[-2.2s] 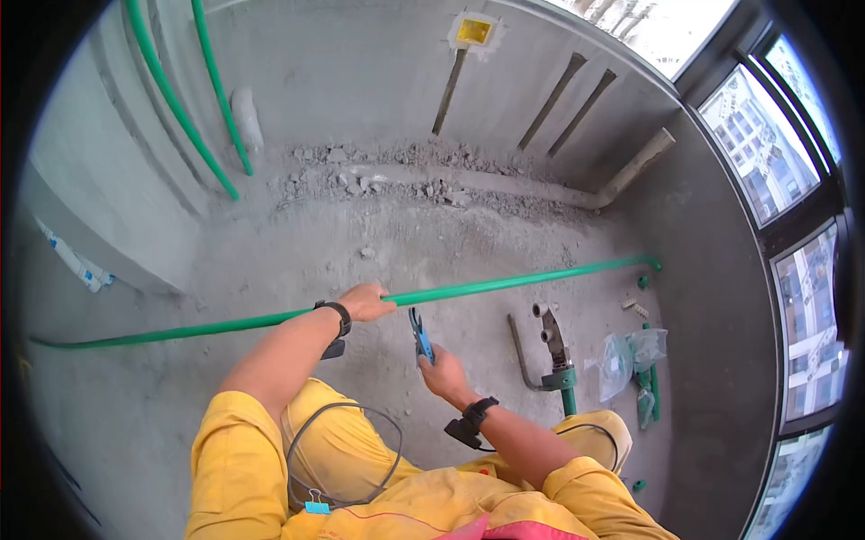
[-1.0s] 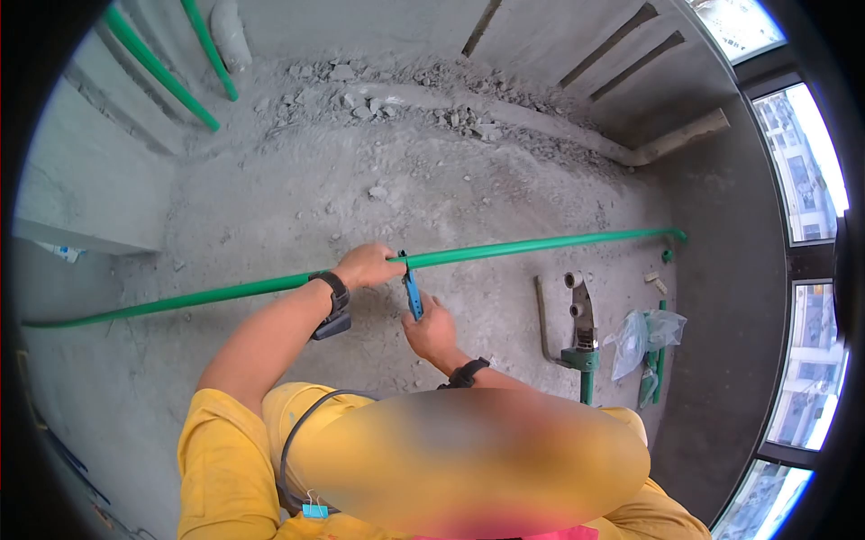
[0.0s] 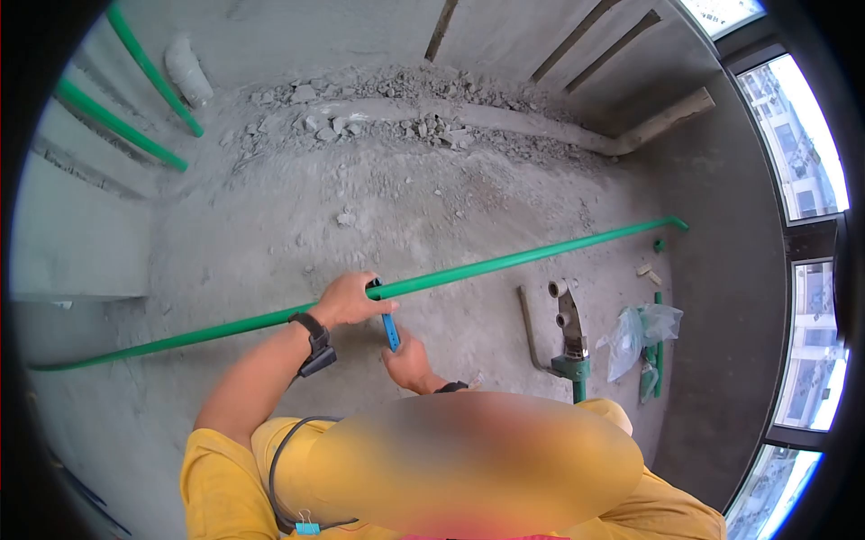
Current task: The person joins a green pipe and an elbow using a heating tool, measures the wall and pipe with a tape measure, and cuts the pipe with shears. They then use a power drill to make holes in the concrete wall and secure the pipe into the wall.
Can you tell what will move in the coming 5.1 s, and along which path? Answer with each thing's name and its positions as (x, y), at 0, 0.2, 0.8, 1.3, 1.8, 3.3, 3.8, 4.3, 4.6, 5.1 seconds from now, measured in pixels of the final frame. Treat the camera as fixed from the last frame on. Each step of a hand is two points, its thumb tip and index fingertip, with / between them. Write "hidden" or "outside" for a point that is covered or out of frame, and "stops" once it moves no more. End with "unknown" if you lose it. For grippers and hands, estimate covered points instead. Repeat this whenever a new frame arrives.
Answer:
green pipe with elbow: (520, 258) (520, 255) (537, 254) (549, 262) (531, 268) (532, 284) (698, 33) hidden outside (332, 94)
long plain green pipe: (196, 336) (202, 319) (176, 386) (164, 398) (172, 381) (157, 312) stops
blue pipe shears: (389, 327) (391, 313) (401, 357) (398, 384) (374, 374) (433, 415) (433, 415) (433, 415) hidden hidden
left hand: (394, 307)/(374, 294) (393, 305)/(374, 295) (394, 310)/(375, 297) (397, 306)/(380, 293) (390, 309)/(370, 302) (266, 344)/(259, 330) (130, 186)/(136, 184) (54, 225)/(59, 219) unknown
right hand: (387, 350)/(390, 325) (386, 347)/(391, 323) (389, 346)/(391, 333) (384, 347)/(399, 350) (378, 357)/(400, 368) (437, 336)/(424, 320) (708, 48)/(698, 30) unknown

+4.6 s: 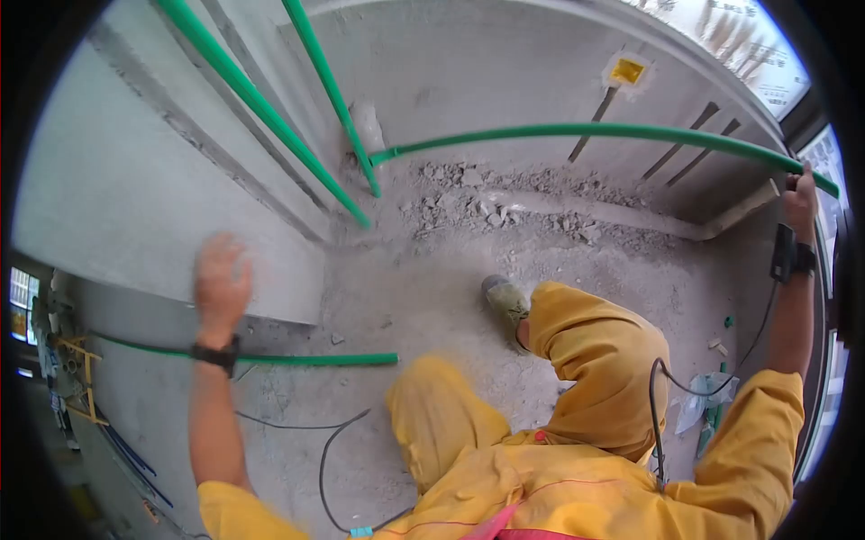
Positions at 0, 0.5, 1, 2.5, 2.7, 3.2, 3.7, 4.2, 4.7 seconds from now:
green pipe with elbow: (615, 130) (501, 178) (467, 188) (484, 182) (487, 182) (462, 179) (452, 183) (453, 176) (456, 149)
left hand: (242, 263)/(238, 246) (221, 262)/(223, 251) (220, 260)/(222, 248) (220, 260)/(222, 250) (221, 259)/(223, 248) (220, 259)/(222, 248) (218, 260)/(221, 250) (219, 259)/(220, 250) (223, 273)/(218, 259)
right hand: (801, 163)/(795, 166) (568, 180)/(566, 185) (536, 190)/(533, 195) (534, 183)/(527, 189) (539, 181)/(533, 187) (506, 181)/(500, 187) (500, 183)/(498, 189) (494, 183)/(494, 191) (383, 187)/(379, 169)

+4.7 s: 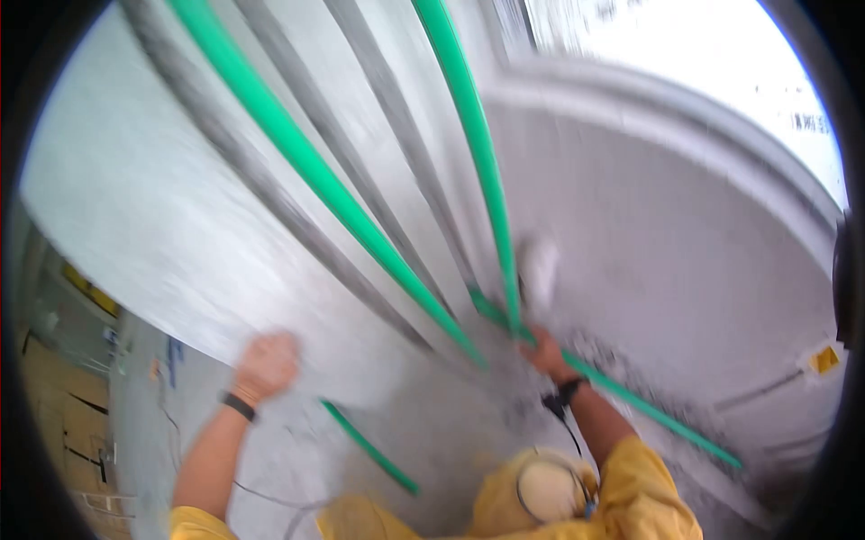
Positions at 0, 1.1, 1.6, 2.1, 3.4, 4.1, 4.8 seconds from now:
right hand: (517, 345)/(525, 320) (485, 321)/(485, 314) (474, 313)/(481, 302) (486, 337)/(493, 319) (531, 507)/(529, 511) (527, 524)/(525, 527) (613, 386)/(609, 376)

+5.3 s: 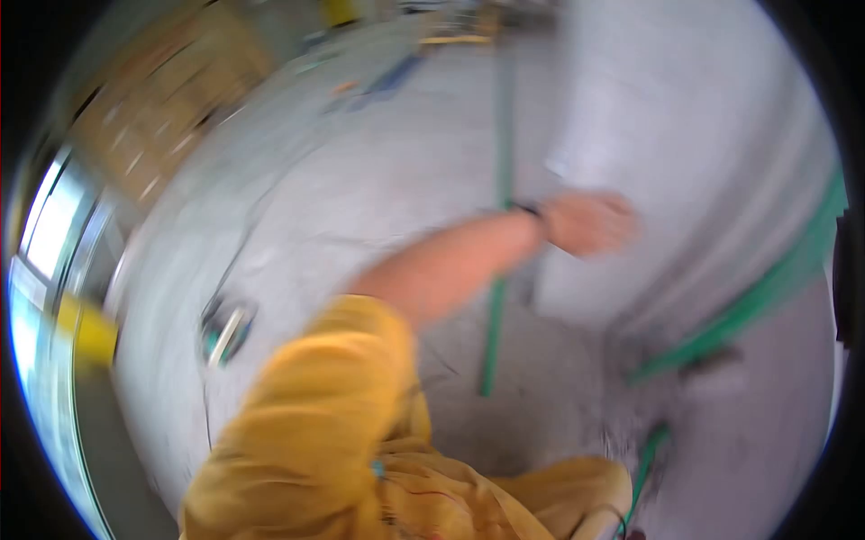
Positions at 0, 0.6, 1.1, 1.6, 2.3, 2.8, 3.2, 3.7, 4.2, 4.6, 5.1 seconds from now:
green power drill: (227, 332) (227, 332) (227, 348) (250, 336) (572, 395) (582, 402) (579, 430) (642, 470) (628, 426) (577, 422) (578, 436)
left hand: (611, 247)/(620, 241) (236, 367)/(236, 371) (242, 342)/(241, 335) (209, 311)/(209, 310) (498, 455)/(529, 431) (547, 347)/(547, 342) (611, 422)/(602, 422) (672, 424)/(671, 405) (650, 395)/(649, 390) (618, 376)/(617, 370) (627, 392)/(631, 379)
right hand: (624, 533)/(630, 531) (492, 273)/(495, 265) (388, 334)/(398, 324) (347, 349)/(358, 350) (602, 417)/(589, 410) (678, 440)/(663, 436) (696, 502)/(688, 497) outside/(699, 520) (671, 479)/(675, 467) (655, 465)/(664, 461) (642, 468)/(647, 469)

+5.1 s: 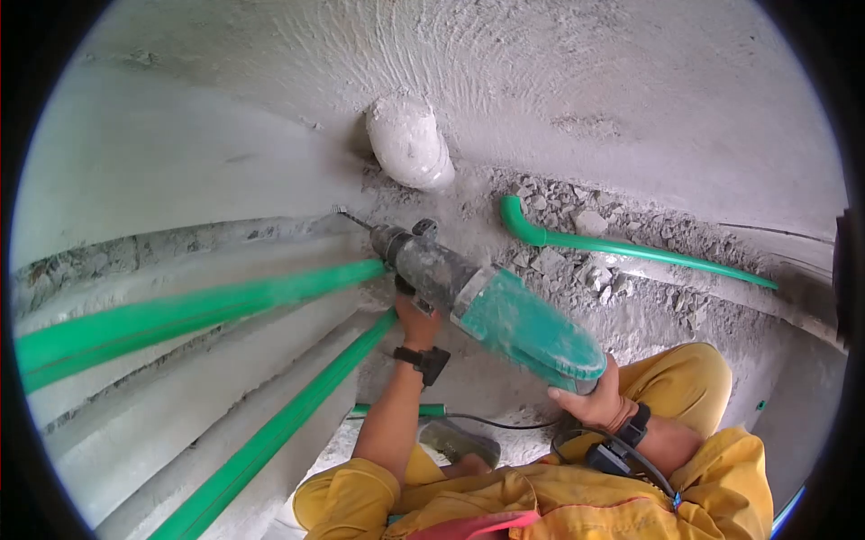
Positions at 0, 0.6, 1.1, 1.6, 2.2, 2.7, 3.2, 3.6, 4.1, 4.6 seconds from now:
green power drill: (497, 310) (486, 296) (404, 346) (398, 364) (368, 407) (384, 395) (408, 372) (398, 362) (405, 356) (403, 356)
orange power strip: (198, 469) (198, 469) (198, 469) (198, 469) (198, 469) (198, 469) outside (250, 529) (250, 529) outside
grey power cord with plug: (300, 477) (300, 477) (300, 477) (300, 477) (302, 483) outside outside (350, 517) (338, 512) outside
left hand: (435, 294)/(416, 280) (457, 383)/(434, 348) outside (322, 469)/(314, 460) (325, 467)/(319, 469) (390, 534)/outside outside (376, 504)/(373, 501) (344, 510)/(348, 509) outside
right hand: (550, 392)/(557, 352) (555, 369)/(554, 325) (459, 377)/(457, 322) (466, 388)/(473, 367) (418, 456)/(438, 445) (453, 438)/(460, 426) (475, 404)/(482, 392) (470, 405)/(488, 398) (465, 395)/(495, 412) (467, 381)/(488, 383)

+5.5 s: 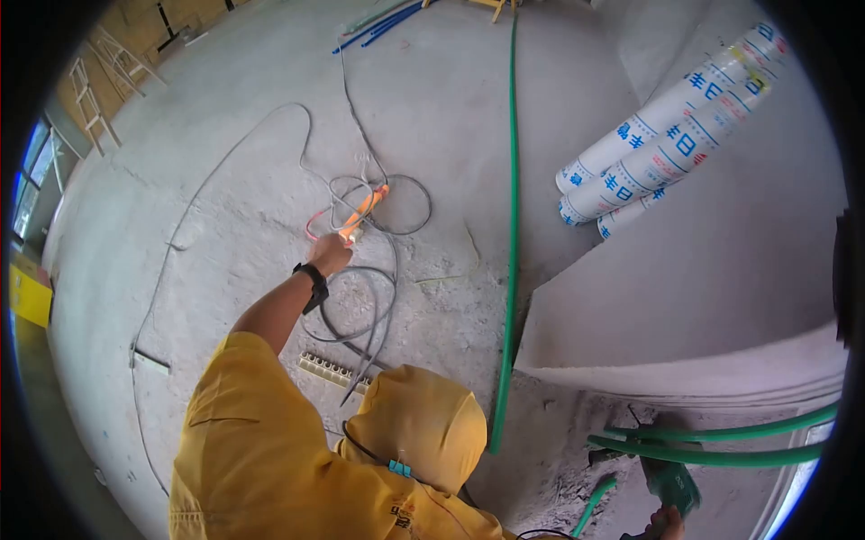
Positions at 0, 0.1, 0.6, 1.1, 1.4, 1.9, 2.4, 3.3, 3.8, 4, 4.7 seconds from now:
green power drill: (669, 479) (669, 479) (664, 477) (666, 480) (668, 480) (667, 485) (666, 486) (661, 487) (645, 528) (643, 525) (660, 510)
orange power strip: (362, 212) (368, 205) (372, 219) (387, 207) (367, 221) (356, 237) (356, 240) (350, 242) stops
grey power cord with plug: (391, 300) (391, 300) (391, 300) (391, 300) (409, 286) (400, 281) (405, 278) (383, 302) (371, 295) (375, 296) (403, 296)
left hand: (343, 247)/(344, 246) (354, 230)/(359, 218) (348, 220)/(344, 221) (395, 226)/(401, 210) (380, 220)/(378, 217) (363, 226)/(356, 222) (363, 229)/(356, 223) (344, 232)/(342, 233) (344, 232)/(340, 233) (344, 233)/(339, 232) (363, 238)/(354, 240)
right hand: (671, 507)/(665, 509) (670, 507)/(665, 507) (670, 507)/(662, 516) (672, 511)/(663, 521) (671, 508)/(661, 516) (671, 510)/(662, 521) (668, 512)/(660, 523) (664, 508)/(654, 512) (663, 509)/(652, 517) (663, 501)/(650, 511) (654, 522)/(651, 523)

